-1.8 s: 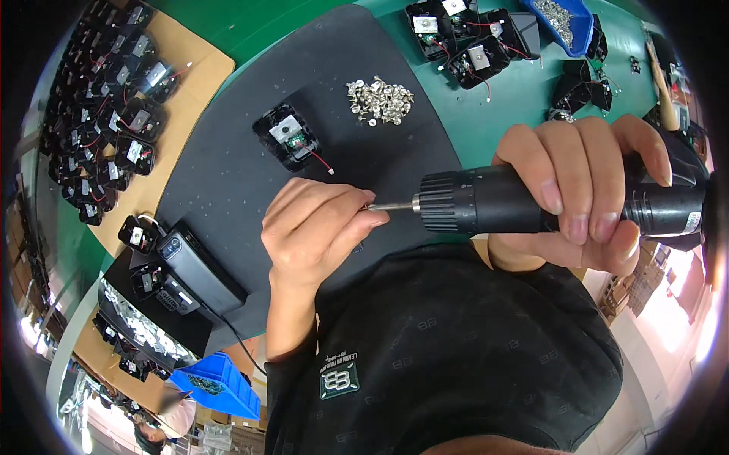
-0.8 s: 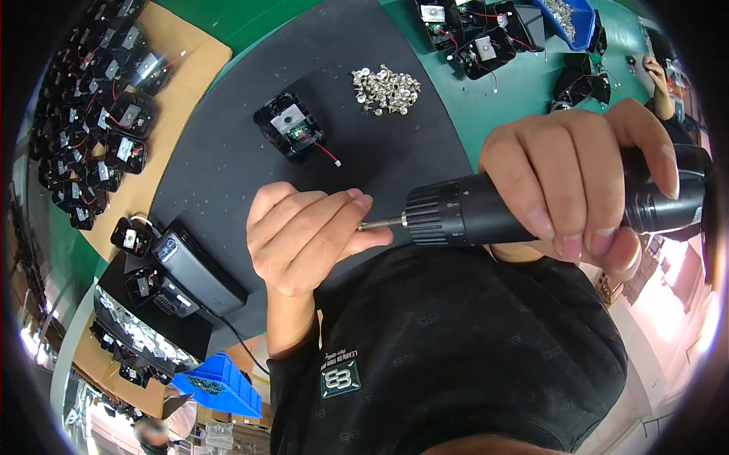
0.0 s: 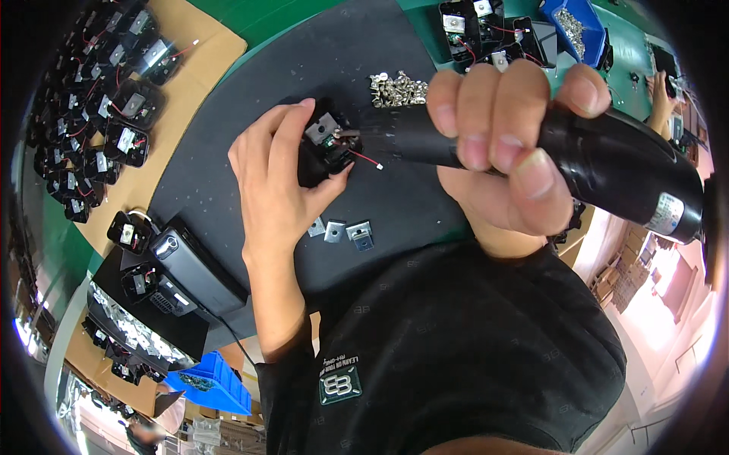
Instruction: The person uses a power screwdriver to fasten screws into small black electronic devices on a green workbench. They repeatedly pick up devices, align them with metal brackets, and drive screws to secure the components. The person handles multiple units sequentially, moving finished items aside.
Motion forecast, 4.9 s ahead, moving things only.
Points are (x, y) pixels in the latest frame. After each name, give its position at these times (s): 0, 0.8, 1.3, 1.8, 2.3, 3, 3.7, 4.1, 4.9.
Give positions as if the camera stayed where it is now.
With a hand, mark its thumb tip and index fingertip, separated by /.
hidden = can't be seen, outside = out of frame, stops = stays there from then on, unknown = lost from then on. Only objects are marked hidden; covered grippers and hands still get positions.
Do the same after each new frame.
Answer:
black power screwdriver: (535, 150) (514, 151) (607, 232) (651, 229) (656, 215) (661, 196) (656, 200) (657, 228) (640, 239)
black device with red wire: (326, 139) (325, 142) (351, 128) (528, 2) outside stops
black device with red wire: (521, 38) (521, 38) (521, 38) (521, 38) (521, 38) (553, 62) (553, 78) stops
black device with red wire: (584, 86) (584, 86) (584, 86) (584, 86) (584, 86) (584, 86) (584, 86) (584, 86) (426, 88)
black device with red wire: (577, 106) (577, 106) (577, 106) (577, 106) (577, 106) (577, 106) (577, 106) (577, 106) (403, 149)
left hand: (330, 166)/(310, 103) (333, 168)/(321, 104) (343, 158)/(344, 85) (519, 29)/outside (519, 61)/(531, 3) (544, 93)/(558, 21) (519, 118)/(553, 101) (558, 92)/(581, 85) (636, 103)/(630, 95)
right hand: (536, 189)/(602, 95) (445, 174)/(512, 119) (524, 250)/(608, 217) (629, 240)/(657, 219) (638, 225)/(658, 202) (656, 226)/(679, 196) (646, 202)/(668, 184) (648, 243)/(669, 232) (654, 268)/(667, 260)

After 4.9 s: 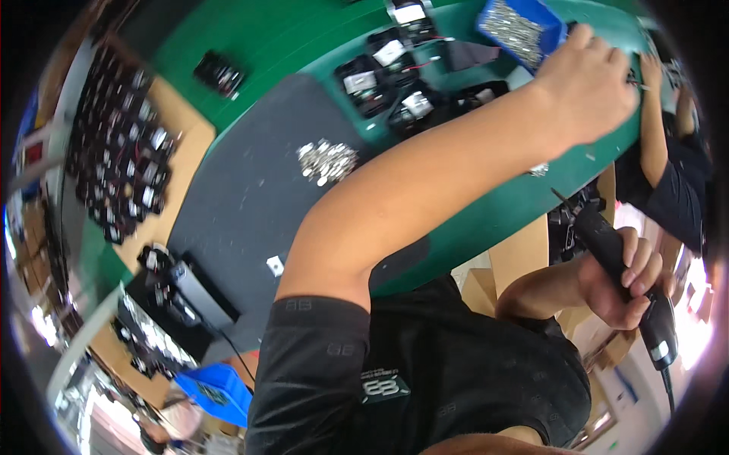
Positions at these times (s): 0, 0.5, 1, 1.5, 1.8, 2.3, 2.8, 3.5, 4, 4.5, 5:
black power screwdriver: (624, 273) (493, 160) (436, 106) (475, 140) (451, 139) (478, 132) (480, 129) (443, 239) (414, 265) (321, 235) (308, 216)
black device with red wire: (339, 154) (201, 220) (191, 228) stops
black device with red wire: (336, 205) (222, 258) (215, 264) (207, 269) stops
black device with red wire: (219, 74) (219, 74) (219, 74) (219, 74) (219, 74) (208, 90) (223, 134) (276, 190) (276, 190) (297, 199) (295, 200)
small square metal bracket: (275, 265) (275, 265) (275, 265) (271, 265) (230, 186) (204, 87) hidden hidden hidden (288, 193) (287, 193)
left hand: (610, 100)/(603, 93) (214, 246)/(201, 234) (230, 285)/(222, 256) (280, 269)/(265, 260) (231, 195)/(220, 191) (201, 87)/(191, 89) (214, 130)/(207, 107) (331, 221)/(324, 205) (323, 235)/(313, 216) (309, 223)/(279, 168) (307, 223)/(285, 168)
right hand: (642, 309)/(662, 296) (517, 166)/(551, 81) (427, 90)/(439, 31) (526, 135)/(532, 67) (460, 150)/(486, 68) (480, 172)/(509, 94) (493, 158)/(523, 72) (495, 309)/(540, 222) (454, 325)/(491, 255) (326, 263)/(330, 179) (310, 236)/(305, 162)

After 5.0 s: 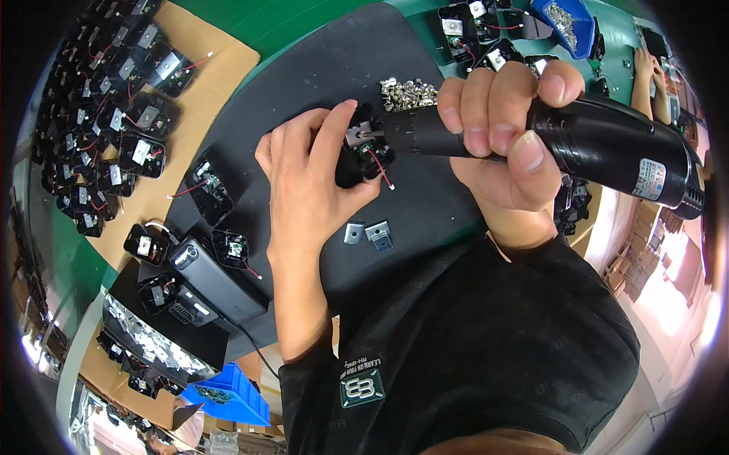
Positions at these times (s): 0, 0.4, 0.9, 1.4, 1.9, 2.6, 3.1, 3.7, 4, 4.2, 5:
black power screwdriver: (538, 136) (530, 135) (576, 189) (628, 204) (577, 106) (602, 128) (614, 131) (605, 122) (598, 140) (604, 170) (594, 204)
black device with red wire: (363, 144) (363, 144) (363, 142) (507, 106) (515, 104) (526, 101) stops
black device with red wire: outside outside outside outside outside outside outside (334, 50) (343, 151) (345, 156) (350, 149)
small square metal bracket: (359, 134) (359, 134) (358, 132) hidden hidden hidden (527, 104) stops
small square metal bracket: (353, 233) (353, 233) (353, 233) hidden hidden (343, 94) outside (308, 59) (332, 144) (332, 145) (343, 143)
left hand: (360, 176)/(348, 106) (359, 179)/(351, 107) (370, 174)/(354, 102) (517, 139)/(539, 106) (379, 237)/(367, 212) (350, 105)/(321, 110) outside (304, 68)/(277, 44) (332, 150)/(315, 120) (328, 150)/(313, 119) (398, 196)/(394, 187)
right hand: (524, 160)/(559, 82) (512, 176)/(553, 107) (563, 242)/(614, 195) (661, 252)/(681, 231) (555, 89)/(593, 52) (596, 171)/(630, 102) (600, 176)/(630, 126) (616, 168)/(635, 117) (621, 175)/(639, 111) (623, 206)/(648, 135) (626, 242)/(657, 172)

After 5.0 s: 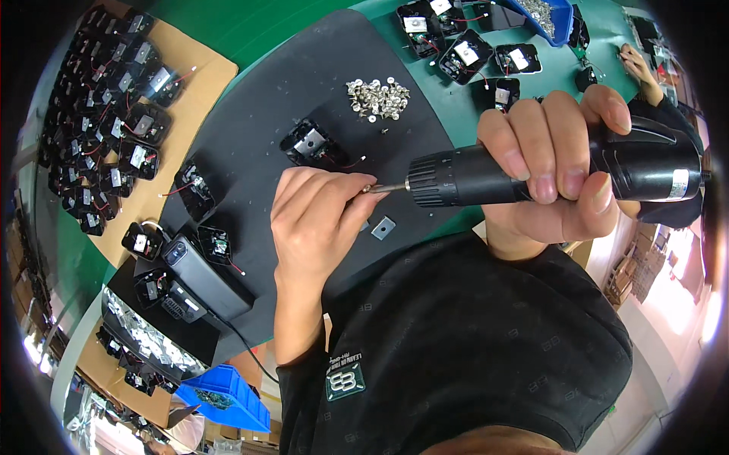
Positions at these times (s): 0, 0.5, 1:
black power screwdriver: (552, 171) (529, 153) (458, 102)
left hand: (368, 192)/(361, 182) (352, 199)/(295, 135) (337, 178)/(303, 118)
right hand: (600, 212)/(625, 123) (562, 205)/(591, 100) (452, 147)/(476, 26)

